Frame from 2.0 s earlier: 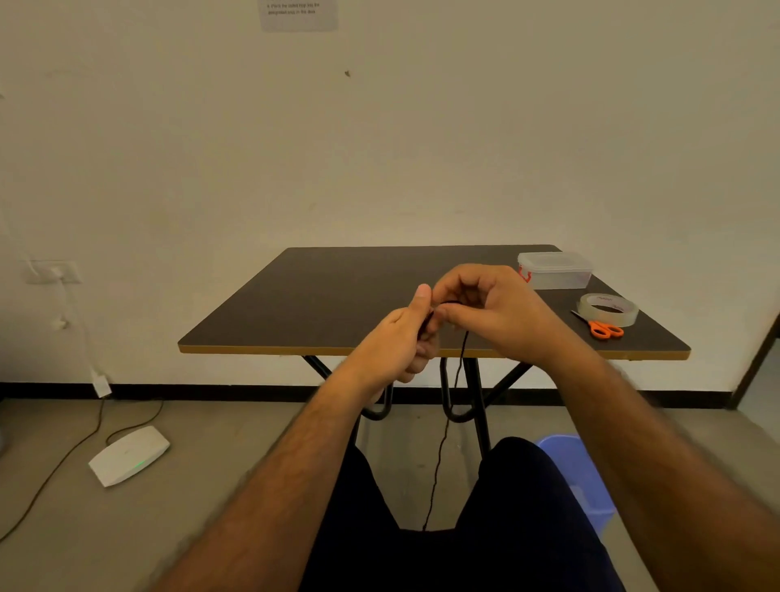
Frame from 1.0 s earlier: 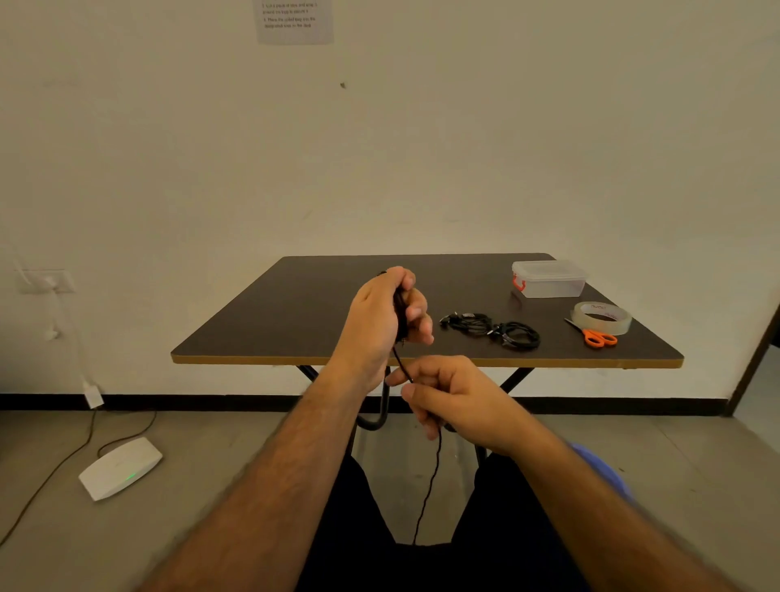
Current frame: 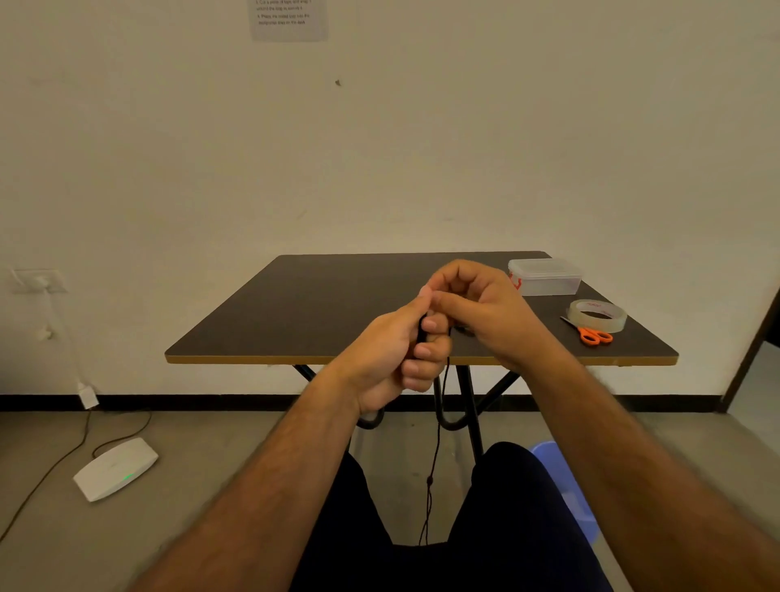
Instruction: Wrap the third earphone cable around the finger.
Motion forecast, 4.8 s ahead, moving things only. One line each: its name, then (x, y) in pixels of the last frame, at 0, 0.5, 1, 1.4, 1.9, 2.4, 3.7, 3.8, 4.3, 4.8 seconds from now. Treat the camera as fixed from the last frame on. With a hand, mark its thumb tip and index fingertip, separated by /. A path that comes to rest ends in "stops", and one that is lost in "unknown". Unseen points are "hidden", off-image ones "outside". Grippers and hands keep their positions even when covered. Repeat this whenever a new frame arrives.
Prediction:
black earphone cable: (423, 330) (404, 314) (401, 323) (410, 322) (411, 317) (417, 324) (406, 338) (410, 331) (421, 314) (412, 288)
left hand: (431, 286)/(431, 331) (404, 255)/(414, 286) (403, 265)/(418, 300) (419, 279)/(424, 327) (426, 273)/(405, 326) (413, 276)/(408, 314) (397, 258)/(413, 282) (408, 271)/(420, 301) (429, 272)/(437, 314) (411, 247)/(426, 274)
right hand: (429, 297)/(426, 295) (401, 357)/(393, 374) (419, 343)/(408, 338) (428, 306)/(418, 300) (415, 297)/(409, 305) (415, 291)/(417, 304) (404, 351)/(403, 360) (412, 336)/(412, 346) (431, 287)/(431, 286) (421, 315)/(409, 333)

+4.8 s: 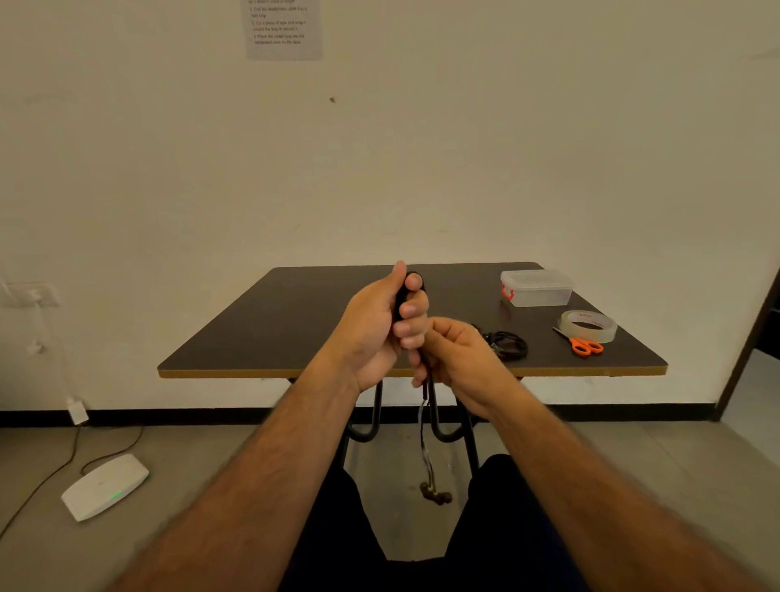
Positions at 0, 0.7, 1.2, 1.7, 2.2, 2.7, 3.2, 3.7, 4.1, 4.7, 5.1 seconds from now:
black earphone cable: (403, 302) (404, 348) (418, 341) (419, 319) (402, 312) (393, 319) (390, 327) (377, 337) (368, 332) stops
left hand: (402, 261)/(416, 289) (400, 282)/(417, 297) (427, 290)/(436, 340) (425, 281)/(425, 316) (391, 274)/(391, 306) (374, 281)/(384, 310) (357, 301)/(386, 316) (364, 328)/(371, 331) (340, 335)/(337, 329) (352, 311)/(351, 307) (354, 319)/(355, 320)
right hand: (413, 328)/(402, 347) (406, 362)/(407, 374) (434, 319)/(428, 316) (441, 297)/(429, 303) (420, 327)/(399, 319) (411, 325)/(404, 317) (405, 325)/(401, 322) (387, 336)/(385, 335) (378, 331)/(378, 327) (376, 320)/(379, 319) (377, 318)/(386, 324)

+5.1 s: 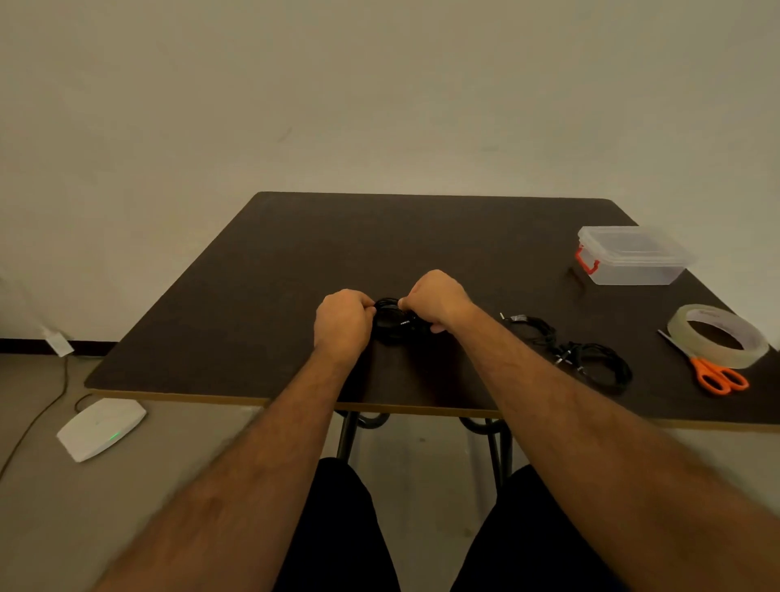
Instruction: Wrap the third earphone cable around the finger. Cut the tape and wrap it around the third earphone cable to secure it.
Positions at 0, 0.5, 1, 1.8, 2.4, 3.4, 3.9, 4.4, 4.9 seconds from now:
orange-handled scissors: (709, 370) (709, 370) (709, 370) (709, 370) (700, 369) (724, 342) (705, 316) (747, 337) (714, 376)
roll of clear tape: (717, 336) (717, 336) (717, 336) (717, 336) (717, 336) (701, 331) (710, 322) (702, 320) (702, 320)
piece of clear tape: hidden hidden hidden hidden hidden hidden (650, 331) (673, 333) (674, 330)
left hand: (369, 303)/(371, 300) (371, 303)/(370, 298) (371, 291)/(370, 290) (641, 302)/(632, 297) (677, 331)/(658, 331) (664, 328)/(655, 330) (639, 329)/(620, 324) (651, 329)/(646, 337) (655, 328)/(650, 336)
right hand: (402, 300)/(413, 308) (409, 289)/(426, 307) (418, 281)/(427, 297) (686, 316)/(682, 318) (706, 373)/(717, 355) (723, 351)/(725, 333) (700, 327)/(726, 320) (737, 329)/(729, 345) (723, 344)/(682, 388)

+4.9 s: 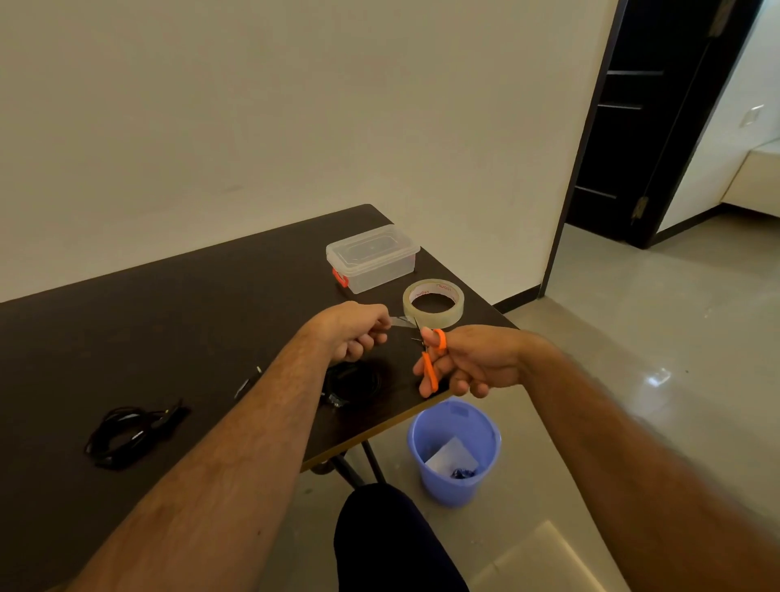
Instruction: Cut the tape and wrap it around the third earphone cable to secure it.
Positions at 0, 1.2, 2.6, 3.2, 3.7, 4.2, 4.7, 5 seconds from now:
orange-handled scissors: (428, 355) (414, 338) (425, 332) stops
piece of clear tape: (401, 322) (389, 322) (396, 287) (389, 288) (263, 301) (66, 374) (138, 372) (133, 380)
left hand: (387, 327)/(387, 335) (378, 325)/(376, 339) (402, 310)/(402, 301) (387, 307)/(388, 301) (254, 320)/(261, 323) (44, 389)/(58, 375) (134, 411)/(149, 388) (134, 414)/(148, 401)
right hand: (421, 328)/(416, 374) (402, 340)/(410, 358) (430, 322)/(435, 317) (418, 318)/(424, 316) (257, 315)/(258, 318) (78, 360)/(78, 368) (140, 374)/(145, 364) (133, 386)/(136, 366)

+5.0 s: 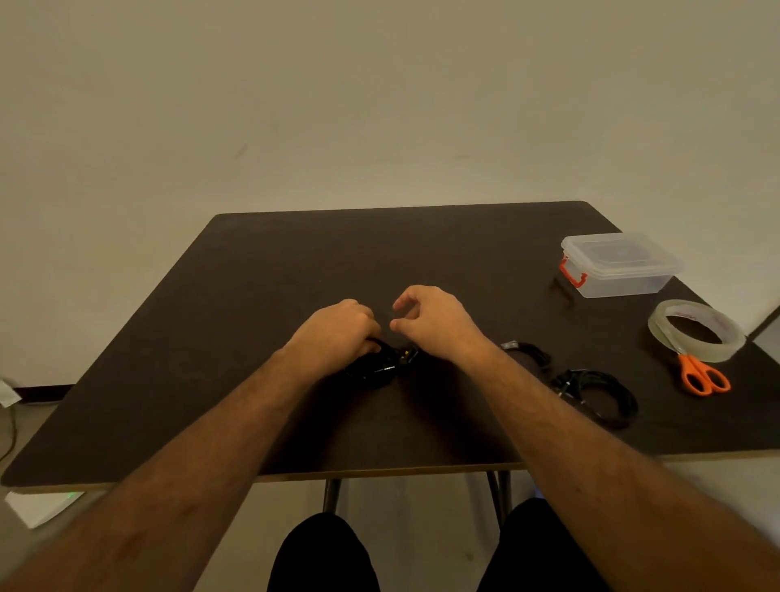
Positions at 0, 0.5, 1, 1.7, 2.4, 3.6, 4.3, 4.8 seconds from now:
black earphone cable: (381, 363) (374, 364) (377, 354) (402, 359) (520, 405) hidden outside outside
piece of clear tape: (390, 314) (380, 321) (378, 311) (402, 300) (549, 354) outside outside outside
left hand: (379, 344)/(386, 335) (379, 342)/(382, 334) (379, 336)/(387, 333) (404, 315)/(402, 346) (507, 323)/(492, 378) outside (759, 302)/outside outside
right hand: (392, 320)/(392, 302) (382, 348)/(375, 311) (380, 338)/(373, 304) (408, 330)/(398, 289) (548, 339)/(554, 344) outside outside/(768, 342) outside

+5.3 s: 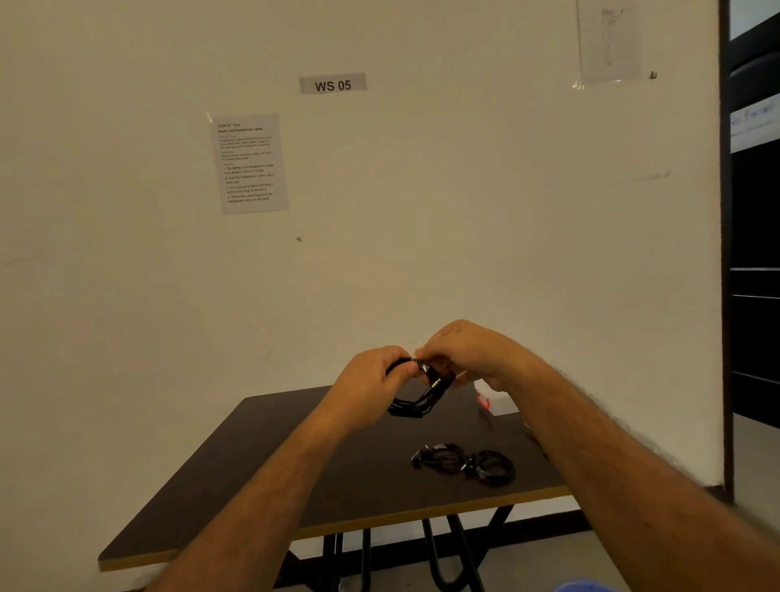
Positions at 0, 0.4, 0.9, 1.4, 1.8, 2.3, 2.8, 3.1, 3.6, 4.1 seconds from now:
black earphone cable: (417, 388) (417, 385) (415, 382) (408, 379) (406, 385) (399, 387) (395, 390) (393, 393) (403, 397) (417, 400)
piece of clear tape: (414, 358) (416, 355) (418, 359) (416, 357) (415, 362) (408, 369) (405, 367) (402, 372) (406, 370) hidden
left hand: (414, 360)/(418, 373) (417, 365)/(406, 366) (417, 358)/(410, 360) (413, 350)/(401, 359) (415, 354)/(412, 358) (404, 362)/(401, 383) (399, 357)/(404, 383) (400, 358)/(402, 384) (402, 351)/(410, 383) (428, 371)/(427, 391)
right hand: (414, 355)/(417, 371) (416, 364)/(421, 377) (409, 332)/(421, 327) (423, 361)/(411, 363) (422, 373)/(411, 373) (419, 372)/(399, 375) (410, 370)/(402, 359) (394, 378)/(396, 361) (407, 367)/(414, 375) (420, 375)/(419, 381)

